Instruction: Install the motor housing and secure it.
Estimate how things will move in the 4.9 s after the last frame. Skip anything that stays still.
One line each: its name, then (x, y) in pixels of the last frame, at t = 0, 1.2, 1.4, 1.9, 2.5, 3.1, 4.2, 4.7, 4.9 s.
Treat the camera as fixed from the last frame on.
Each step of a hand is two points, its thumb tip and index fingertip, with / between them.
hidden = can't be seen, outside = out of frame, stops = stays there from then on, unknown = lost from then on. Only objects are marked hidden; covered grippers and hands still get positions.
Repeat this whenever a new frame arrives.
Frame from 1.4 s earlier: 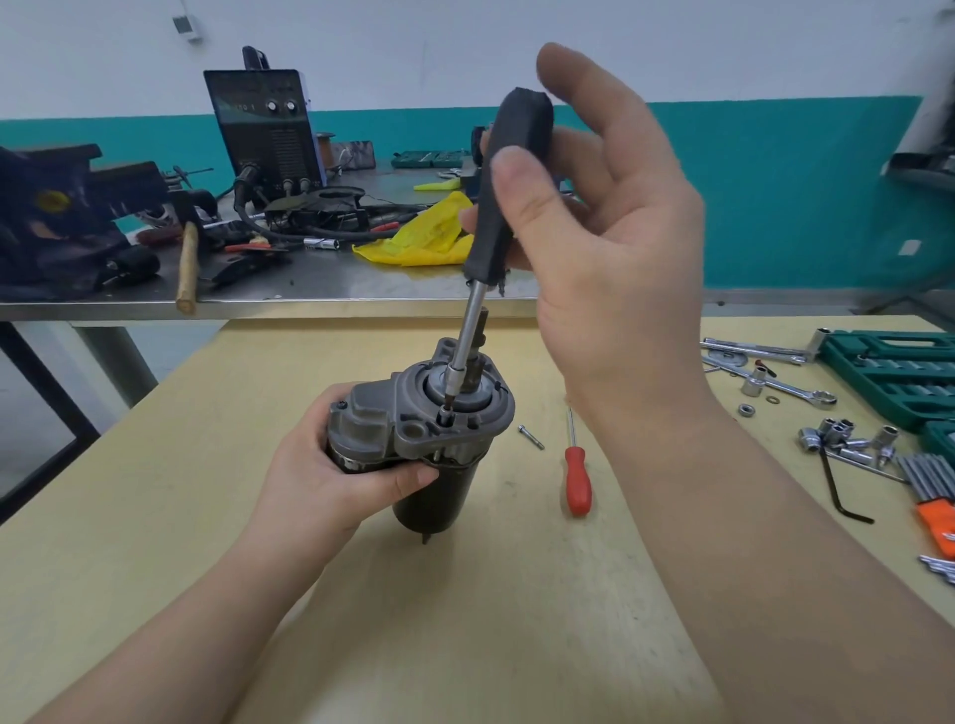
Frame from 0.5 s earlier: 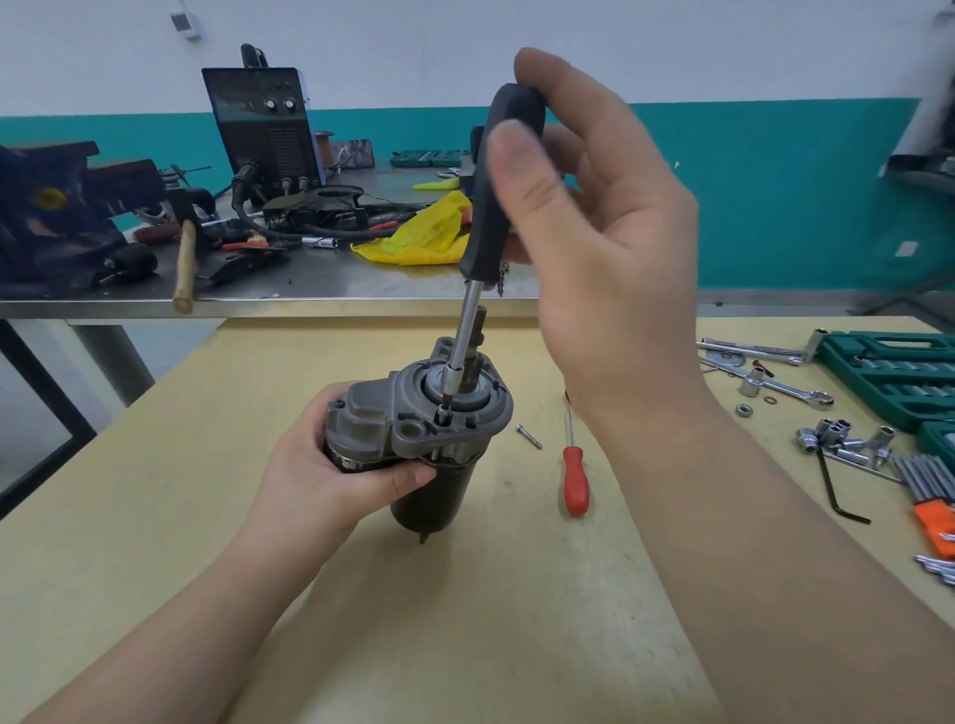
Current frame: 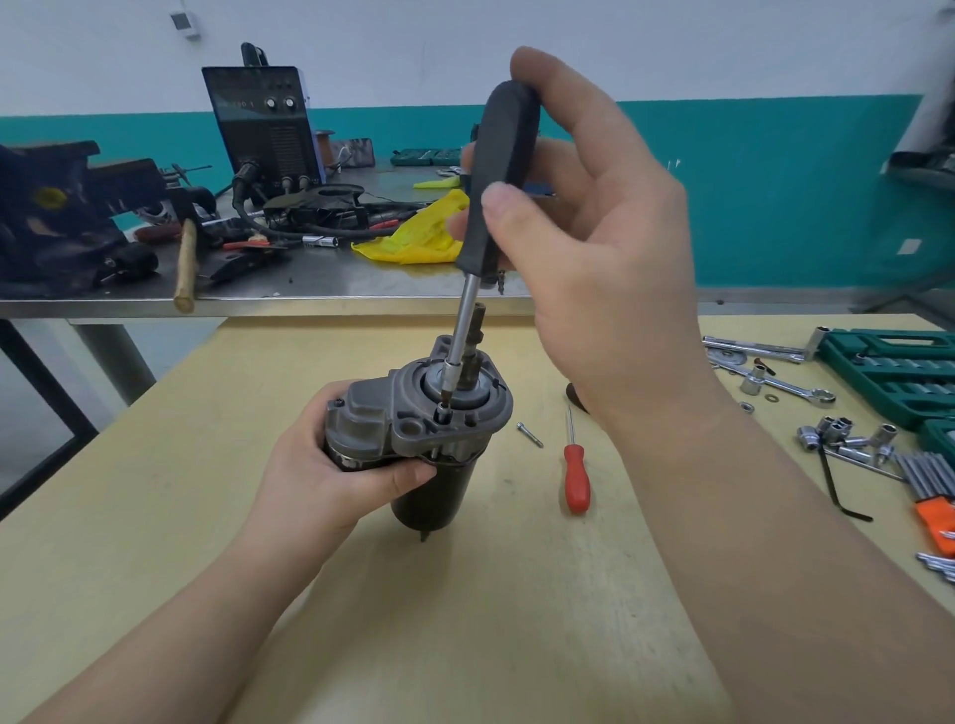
black-handled bit driver: (482, 242) (462, 239) (488, 244) (445, 250) (435, 249) (417, 248) (494, 264) (474, 255) (467, 254)
left hand: (429, 480)/(397, 394) (428, 480)/(395, 395) (427, 482)/(394, 394) (436, 491)/(391, 405) (423, 479)/(376, 377) (425, 451)/(399, 380) (425, 454)/(411, 383) stops
right hand: (497, 200)/(519, 88) (442, 254)/(496, 95) (450, 226)/(459, 204) (413, 321)/(436, 290) (421, 322)/(413, 317) (442, 336)/(418, 338) (442, 350)/(422, 333) (444, 327)/(433, 333) (416, 336)/(454, 346)

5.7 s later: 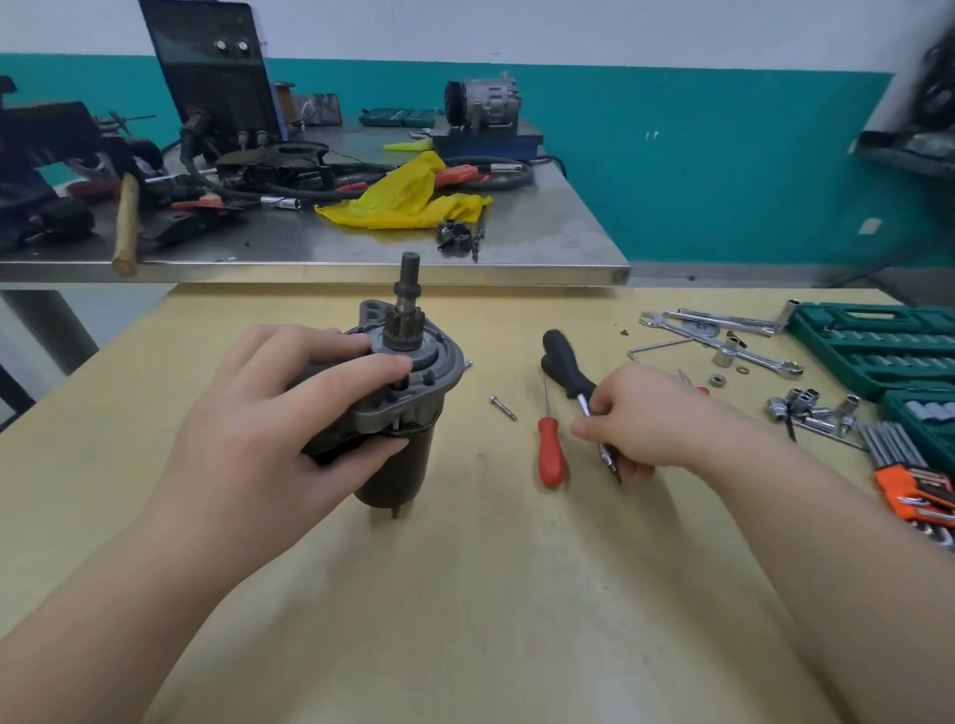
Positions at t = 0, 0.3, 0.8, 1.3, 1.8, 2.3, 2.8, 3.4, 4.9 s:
black-handled bit driver: (582, 400) (563, 412) stops
silver L-shaped hex key: (660, 346) (660, 346) (652, 350) (595, 226) (394, 257) (396, 276) stops
left hand: (393, 428)/(397, 362) (396, 427)/(401, 361) (395, 426)/(399, 362) (398, 424)/(396, 357) (402, 429)/(375, 362) (403, 426)/(376, 356) (401, 429)/(378, 354) (401, 426)/(379, 355) (417, 470)/(346, 340)
right hand: (575, 418)/(608, 442) (573, 407)/(598, 430) (686, 347)/(650, 349) (595, 243)/(577, 236) (417, 284)/(391, 258) (421, 286)/(391, 259) (411, 274)/(384, 261) (386, 271)/(398, 135) (412, 204)/(431, 199)

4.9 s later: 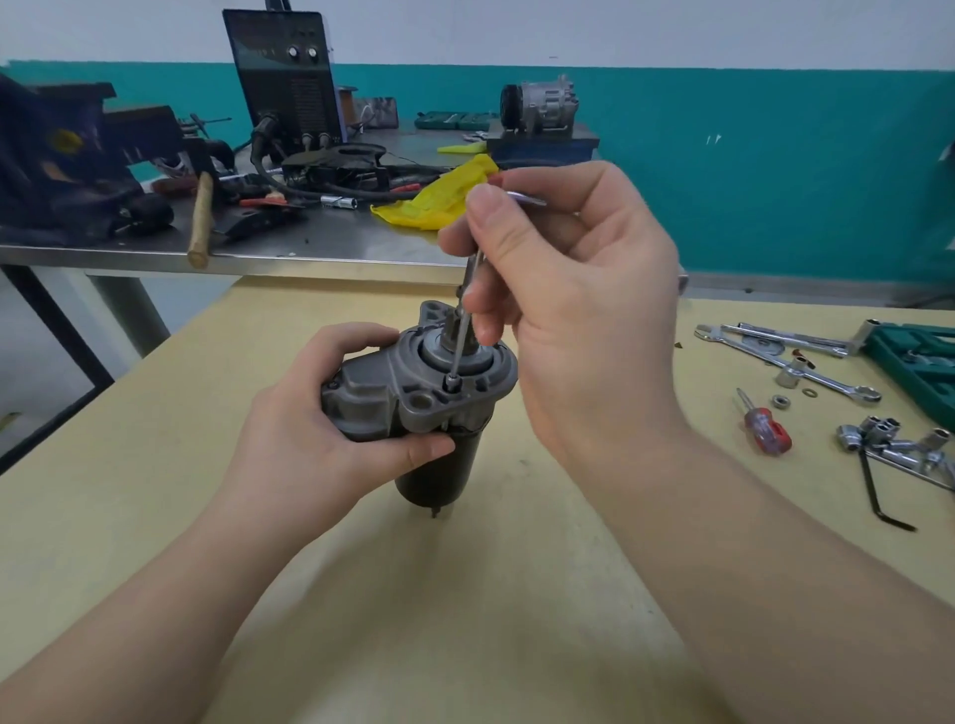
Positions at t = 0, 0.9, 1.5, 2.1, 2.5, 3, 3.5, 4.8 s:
silver L-shaped hex key: (472, 276) (448, 275) (466, 283) (457, 281) (446, 284) (435, 282) (442, 303) (456, 293)
left hand: (465, 473)/(403, 340) (434, 478)/(411, 341) (425, 481)/(409, 337) (428, 478)/(411, 337) (428, 478)/(409, 339) (431, 477)/(409, 337) stops
right hand: (480, 209)/(498, 204) (447, 272)/(422, 259) (437, 290)/(423, 281) (427, 304)/(424, 305) (414, 308)/(440, 325) (431, 283)/(419, 136) (433, 218)/(403, 244) (450, 188)/(415, 193)

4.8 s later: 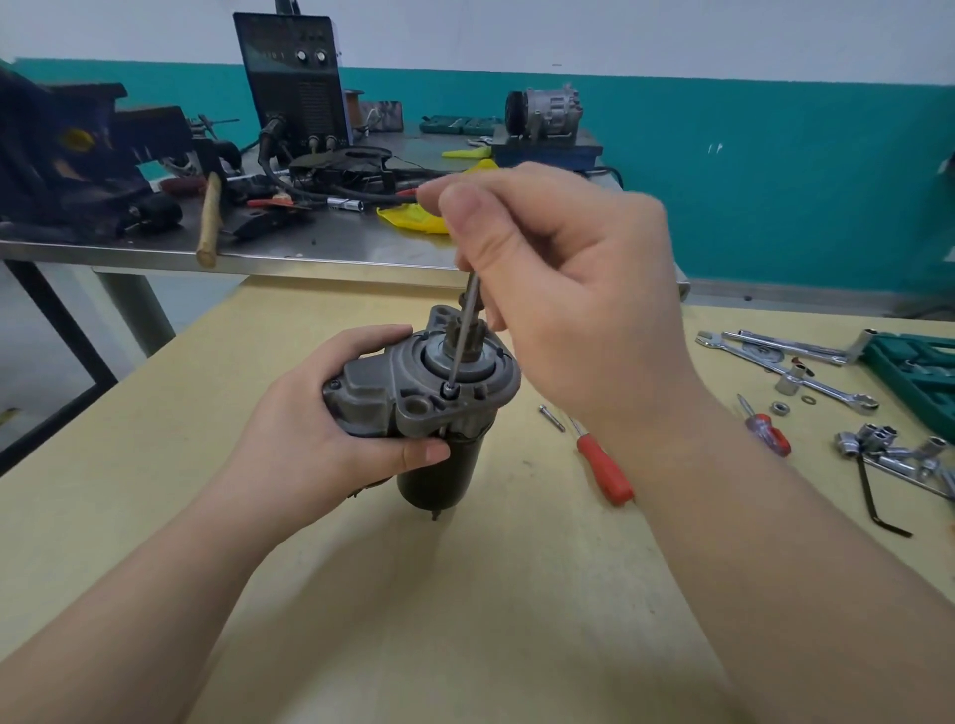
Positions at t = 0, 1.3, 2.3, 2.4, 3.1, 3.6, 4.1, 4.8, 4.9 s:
silver L-shaped hex key: (472, 296) (442, 224) (457, 283) (467, 304) (478, 292) (474, 230) (468, 294) (471, 290) (465, 314)
right hand: (469, 195)/(435, 200) (459, 237)/(449, 173) (455, 246)/(451, 181) (477, 246)/(471, 166) (464, 212)/(435, 201) (458, 242)/(464, 213) (447, 201)/(432, 196) (468, 216)/(493, 221) (452, 234)/(466, 216)

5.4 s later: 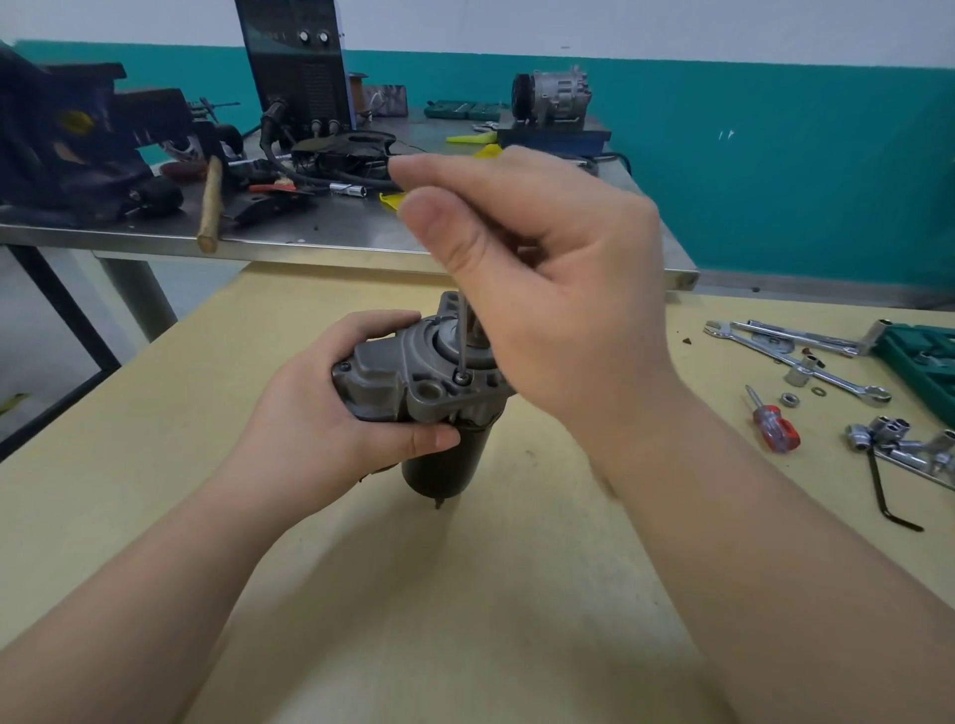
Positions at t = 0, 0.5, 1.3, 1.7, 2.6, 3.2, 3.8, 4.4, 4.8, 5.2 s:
starter motor with gray housing: (434, 400) (432, 400) (434, 402) (432, 402) (439, 407) (494, 394) (529, 383) (549, 402) (558, 410) (554, 417)
silver L-shaped hex key: (463, 303) (483, 310) (506, 318) (485, 263) (452, 255) (548, 265) (627, 244) (635, 251) (635, 259) (658, 264)
left hand: (457, 458)/(430, 325) (468, 468)/(429, 323) (455, 459)/(428, 320) (463, 474)/(428, 335) (428, 431)/(421, 360) (513, 445)/(482, 336) (458, 330)/(522, 343) (523, 318)/(599, 341) (540, 337)/(586, 336) (537, 372)/(583, 359)
right hand: (431, 196)/(422, 157) (479, 165)/(480, 119) (476, 174)/(469, 142) (460, 278)/(423, 145) (439, 263)/(438, 272) (543, 273)/(530, 275) (618, 256)/(606, 244) (615, 275)/(597, 255) (615, 283)/(602, 253) (630, 297)/(617, 268)

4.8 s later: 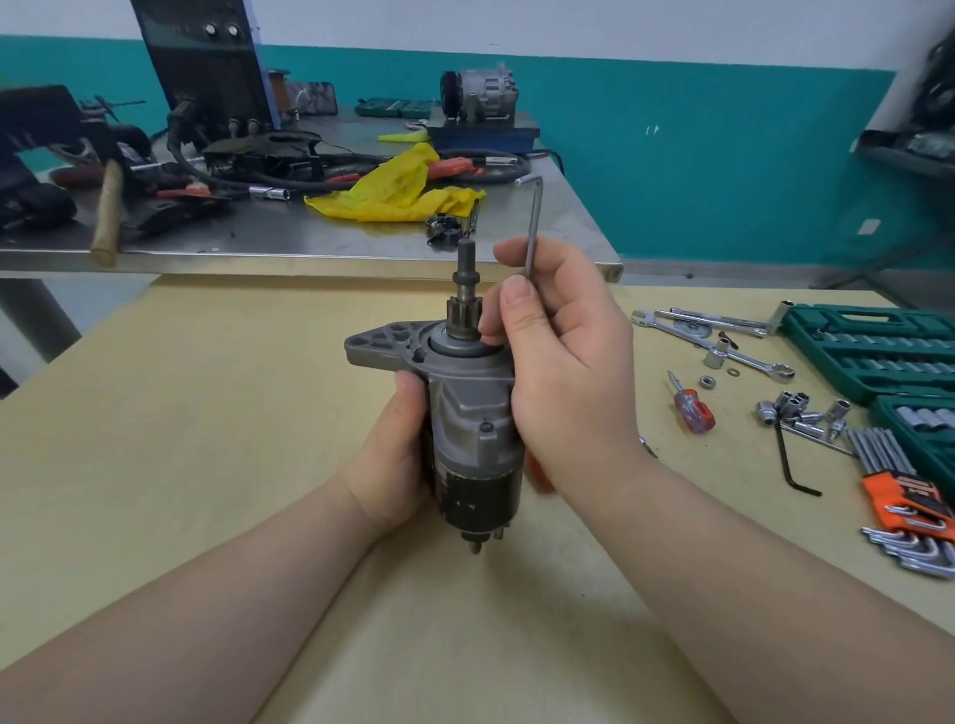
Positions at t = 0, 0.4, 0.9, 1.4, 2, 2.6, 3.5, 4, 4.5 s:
starter motor with gray housing: (470, 413) (467, 421) (468, 431) (461, 436) (452, 442) (453, 441) stops
silver L-shaped hex key: (531, 257) (552, 262) (523, 262) (535, 276) (532, 281) (516, 279) (545, 280) (530, 278) (516, 280)
left hand: (440, 342)/(499, 336) (435, 378)/(500, 359) (435, 318)/(519, 342) (438, 327)/(487, 362) (434, 320)/(469, 364) (436, 325)/(465, 352) (446, 322)/(480, 362) (432, 315)/(462, 344) (446, 315)/(485, 346)
right hand: (515, 282)/(498, 253) (529, 296)/(512, 267) (490, 277)/(513, 325) (515, 294)/(503, 190) (545, 205)/(489, 180) (507, 277)/(484, 238) (513, 324)/(524, 312) (504, 306)/(518, 303) (519, 310)/(496, 283)

